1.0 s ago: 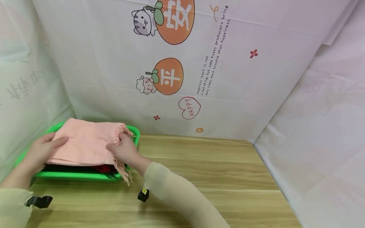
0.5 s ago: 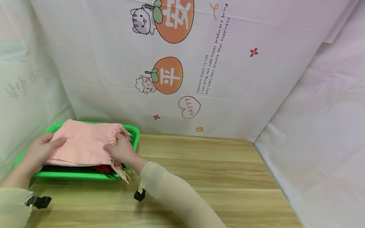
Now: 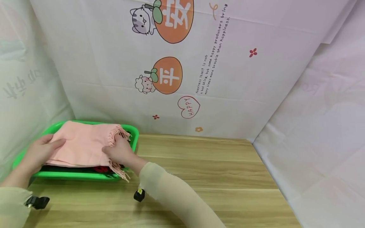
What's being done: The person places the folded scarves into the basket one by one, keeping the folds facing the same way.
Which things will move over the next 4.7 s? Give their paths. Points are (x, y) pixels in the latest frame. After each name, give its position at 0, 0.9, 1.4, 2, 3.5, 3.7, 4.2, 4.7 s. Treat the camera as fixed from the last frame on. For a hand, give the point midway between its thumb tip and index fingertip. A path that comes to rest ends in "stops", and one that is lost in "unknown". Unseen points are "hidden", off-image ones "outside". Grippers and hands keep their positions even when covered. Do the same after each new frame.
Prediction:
left hand: (62, 136) (61, 136) (76, 137) (95, 134) unknown
right hand: (110, 143) (112, 150) (117, 140) (105, 137) (105, 150) (106, 152) (108, 153) (109, 154)

